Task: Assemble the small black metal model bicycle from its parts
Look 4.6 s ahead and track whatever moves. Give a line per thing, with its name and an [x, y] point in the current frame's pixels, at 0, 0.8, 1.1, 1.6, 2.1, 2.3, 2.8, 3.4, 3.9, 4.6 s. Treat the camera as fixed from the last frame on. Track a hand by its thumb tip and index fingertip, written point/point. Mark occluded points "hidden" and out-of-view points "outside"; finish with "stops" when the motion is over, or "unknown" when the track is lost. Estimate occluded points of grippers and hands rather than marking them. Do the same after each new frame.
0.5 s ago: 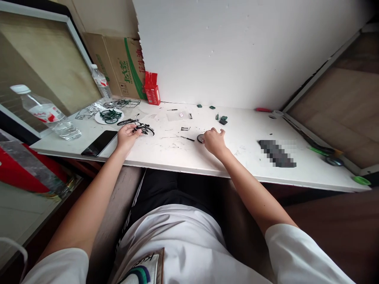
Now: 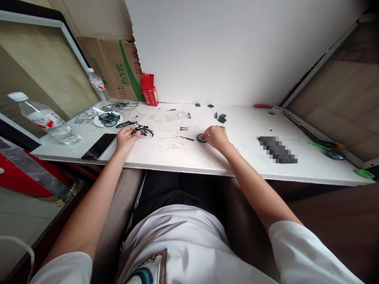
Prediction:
black metal model bicycle: [137, 128] [137, 128] [137, 127] [137, 128] [137, 128] [137, 128] [137, 127] [153, 124] [165, 127] [176, 123]
left hand: [141, 132]/[134, 129] [142, 132]/[134, 129] [141, 132]/[134, 129] [142, 132]/[134, 129] [142, 132]/[134, 129] [142, 132]/[134, 129] [142, 132]/[134, 129] [156, 131]/[147, 127] [176, 138]/[165, 135] [182, 142]/[176, 134]

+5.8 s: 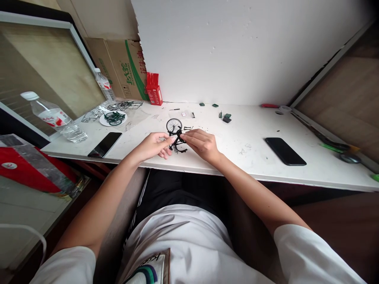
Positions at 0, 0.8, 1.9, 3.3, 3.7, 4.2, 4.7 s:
black metal model bicycle: [177, 136] [174, 133] [166, 125] [165, 126] [169, 128] stops
small spoked bicycle wheel: [204, 138] [204, 138] [204, 138] [184, 142] stops
left hand: [177, 138]/[173, 143] [178, 137]/[178, 142] [173, 134]/[168, 133] [174, 133]/[167, 129] [177, 135]/[172, 130] stops
right hand: [184, 141]/[177, 138] [184, 146]/[171, 146] [206, 140]/[204, 127] [190, 144]/[181, 140] [187, 148]/[175, 137] stops

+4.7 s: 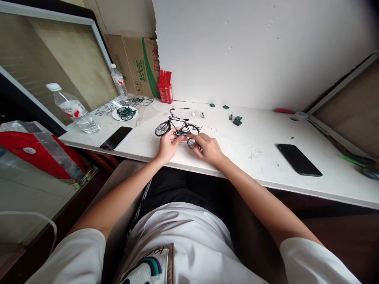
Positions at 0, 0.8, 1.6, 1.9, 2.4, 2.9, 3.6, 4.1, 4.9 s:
small spoked bicycle wheel: [194, 144] [193, 146] [196, 146] [196, 145] [196, 145] [197, 149] [197, 150] [195, 154] [196, 147]
left hand: [186, 134]/[181, 130] [188, 138]/[182, 131] [188, 139]/[184, 133] [190, 141]/[186, 135] [190, 142]/[186, 136] [188, 137]/[182, 134] [189, 138]/[184, 133] [190, 139]/[185, 134] [188, 136]/[184, 133]
right hand: [196, 145]/[187, 136] [196, 146]/[189, 140] [193, 141]/[189, 140] [194, 141]/[193, 144] [192, 141]/[193, 144] [193, 140]/[191, 136] [194, 140]/[190, 136] [192, 142]/[190, 136] [190, 143]/[188, 141]

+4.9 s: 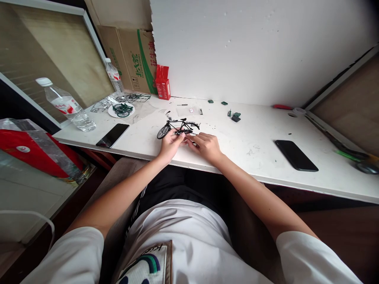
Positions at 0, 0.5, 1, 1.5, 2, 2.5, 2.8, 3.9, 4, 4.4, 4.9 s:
small spoked bicycle wheel: [194, 144] [195, 133] [191, 134] [192, 133] stops
right hand: [188, 139]/[186, 138] [196, 129]/[192, 126] [192, 135]/[193, 133] [192, 133]/[196, 132] [192, 133]/[194, 131] [192, 136]/[193, 135] [192, 133]/[194, 132] [194, 131]/[202, 135] [194, 130]/[202, 133] [194, 132]/[200, 126] [192, 132]/[200, 126]

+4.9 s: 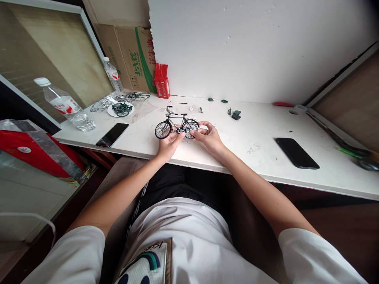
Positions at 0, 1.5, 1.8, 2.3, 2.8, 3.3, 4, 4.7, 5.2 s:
black metal model bicycle: [178, 125] [181, 124] [189, 117] [181, 121] [175, 121] [163, 114] [155, 117] [159, 118] [158, 117]
small spoked bicycle wheel: [190, 129] [194, 128] [200, 122] [190, 133] [185, 133] [172, 127] [165, 126] [168, 128] [168, 128]
left hand: [186, 132]/[181, 124] [188, 132]/[182, 125] [193, 139]/[191, 134] [187, 126]/[190, 130] [185, 127]/[185, 129] [173, 123]/[172, 124] [166, 123]/[164, 124] [169, 124]/[168, 127] [168, 123]/[167, 126]
right hand: [192, 131]/[200, 124] [193, 129]/[192, 130] [197, 124]/[199, 125] [194, 135]/[188, 126] [194, 138]/[187, 127] [203, 133]/[199, 124] [192, 140]/[188, 138] [188, 141]/[188, 142] [194, 137]/[194, 139]

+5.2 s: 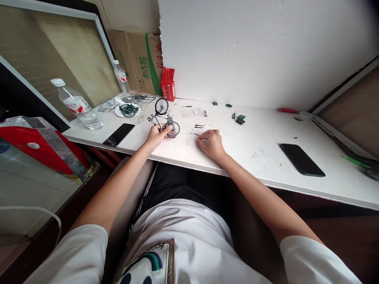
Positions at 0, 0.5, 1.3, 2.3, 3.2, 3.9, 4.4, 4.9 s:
black metal model bicycle: [164, 119] [154, 117] [161, 117] [161, 119] [167, 122] [173, 123] [181, 127] [183, 126]
small spoked bicycle wheel: [173, 129] [166, 124] [171, 126] [170, 128] [160, 129] [165, 131] [174, 135] [176, 134]
left hand: [174, 125]/[173, 128] [166, 119]/[165, 123] [172, 124]/[170, 125] [172, 124]/[170, 128] [167, 134]/[164, 129] [172, 133]/[169, 132] [183, 135]/[175, 138] [182, 136]/[174, 138]
right hand: [198, 139]/[198, 141] [203, 135]/[203, 137] [200, 138]/[200, 141] [204, 135]/[198, 132] [191, 132]/[189, 133] [186, 123]/[185, 127] [181, 128]/[181, 131] [178, 132]/[179, 134]

